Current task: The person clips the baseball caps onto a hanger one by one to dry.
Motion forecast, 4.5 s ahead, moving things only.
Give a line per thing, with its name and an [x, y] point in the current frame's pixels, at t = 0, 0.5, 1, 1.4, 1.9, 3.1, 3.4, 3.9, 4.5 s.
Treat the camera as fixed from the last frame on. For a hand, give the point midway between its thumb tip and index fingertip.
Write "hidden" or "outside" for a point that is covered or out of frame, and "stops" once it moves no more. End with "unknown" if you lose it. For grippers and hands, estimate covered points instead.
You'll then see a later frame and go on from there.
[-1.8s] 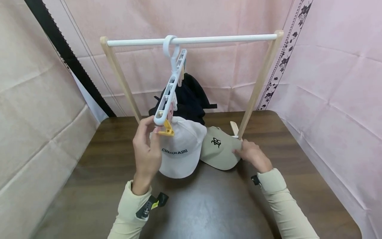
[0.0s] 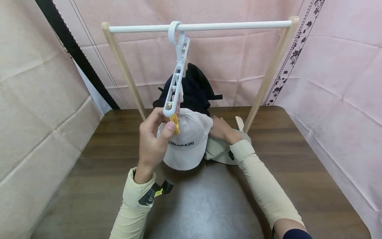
khaki baseball cap: [224, 147] [232, 150] [235, 151] [239, 153] [223, 159] [213, 168] [205, 163] [200, 158] [200, 158]
left hand: [172, 117] [175, 117] [175, 118] [174, 119] [174, 119] [186, 123] [184, 122] stops
right hand: [203, 124] [215, 127] [221, 130] [230, 132] [221, 137] [201, 145] [191, 143] [188, 140] [190, 135]

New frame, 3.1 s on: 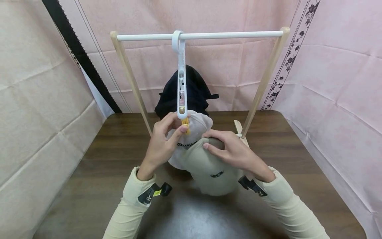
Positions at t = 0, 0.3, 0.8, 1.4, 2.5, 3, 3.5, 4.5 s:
khaki baseball cap: [212, 166] [204, 161] [200, 156] [199, 156] [198, 156] [195, 154] [197, 156] [176, 154]
left hand: [186, 123] [185, 122] [183, 119] [184, 120] [187, 121] [192, 124] [190, 122] [143, 115]
right hand: [201, 144] [191, 142] [188, 139] [190, 135] [191, 134] [191, 133] [194, 131] [226, 109]

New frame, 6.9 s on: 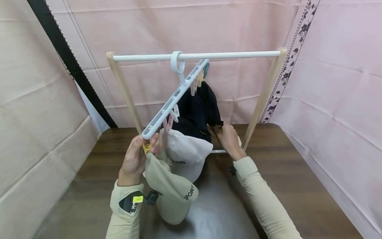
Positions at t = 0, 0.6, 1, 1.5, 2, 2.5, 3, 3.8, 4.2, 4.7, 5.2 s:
pale blue clip hanger: [182, 90] [191, 89] [192, 90] [192, 90] [191, 90] [191, 92] [191, 93] [199, 93] [205, 92] stops
khaki baseball cap: [171, 188] [167, 169] [164, 163] [163, 163] [151, 138] [152, 128] [153, 123] [156, 122] [160, 120] [169, 110] [186, 98]
black baseball cap with white R: [211, 106] [221, 114] [222, 121] [217, 132] [214, 138] [217, 150] [213, 155] [214, 147] [219, 148] [221, 151] [220, 157]
left hand: [148, 140] [143, 125] [141, 121] [156, 122] [202, 144] [198, 146] [191, 146] [192, 140] [195, 133] [200, 128] [203, 128]
right hand: [214, 129] [221, 137] [222, 148] [217, 161] [211, 168] [238, 139] [239, 117] [251, 117] [257, 120] [240, 139] [217, 144]

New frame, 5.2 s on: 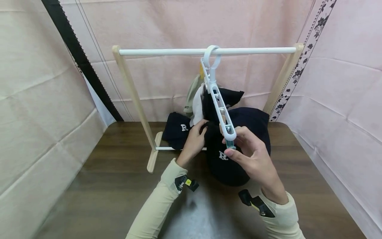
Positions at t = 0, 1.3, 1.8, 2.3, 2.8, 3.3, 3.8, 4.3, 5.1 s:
khaki baseball cap: [193, 95] [199, 87] [194, 88] [195, 88] [193, 89] [188, 92] [186, 91] [186, 92] [184, 102]
navy baseball cap with white R: [177, 130] [177, 124] [176, 126] [179, 133] [178, 135] [174, 148] [179, 155] [178, 155] [165, 171]
black baseball cap with white R: [226, 155] [206, 157] [208, 159] [209, 157] [211, 159] [213, 158] [213, 156] [215, 156] [218, 164]
left hand: [209, 125] [183, 127] [178, 125] [176, 126] [170, 124] [166, 131] [173, 139] [167, 135] [164, 137]
right hand: [223, 143] [212, 143] [215, 143] [215, 142] [219, 141] [224, 139] [226, 138] [226, 137] [231, 137]

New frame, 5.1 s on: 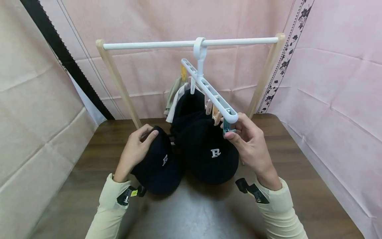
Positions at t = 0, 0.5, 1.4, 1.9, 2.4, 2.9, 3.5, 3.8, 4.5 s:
khaki baseball cap: [174, 92] [177, 87] [180, 80] [184, 81] [183, 80] [183, 79] [183, 77] [184, 76] [192, 82]
navy baseball cap with white R: [159, 163] [151, 174] [152, 188] [192, 178] [202, 174] [197, 175] [205, 175] [201, 174] [199, 175]
black baseball cap with white R: [212, 153] [205, 150] [205, 153] [196, 138] [193, 130] hidden hidden hidden hidden
left hand: [156, 133] [158, 140] [160, 164] [181, 161] [198, 152] [198, 145] [202, 145] [201, 145] [195, 142]
right hand: [223, 126] [214, 133] [205, 135] [204, 133] [203, 131] [202, 132] [204, 132] [205, 133] [217, 125]

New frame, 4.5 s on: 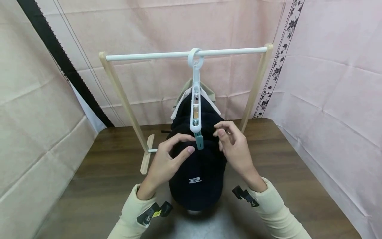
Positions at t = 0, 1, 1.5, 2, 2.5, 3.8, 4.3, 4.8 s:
pale blue clip hanger: [196, 91] [192, 88] [185, 88] [184, 89] [187, 88] stops
khaki baseball cap: [189, 88] [225, 105] [223, 108] [226, 115] [234, 119] [232, 120] [235, 120] [235, 126]
navy baseball cap with white R: [196, 175] [154, 171] [142, 161] [143, 149] [149, 144] [143, 128] [145, 130] [144, 126]
black baseball cap with white R: hidden [177, 149] [164, 144] [161, 140] [163, 139] [158, 129] [160, 131] [158, 128]
left hand: [192, 144] [149, 134] [125, 122] [123, 112] [141, 118] [137, 122] [137, 125] [131, 129]
right hand: [213, 128] [228, 117] [228, 116] [228, 131] [235, 136] [237, 138] [235, 140] [242, 138]

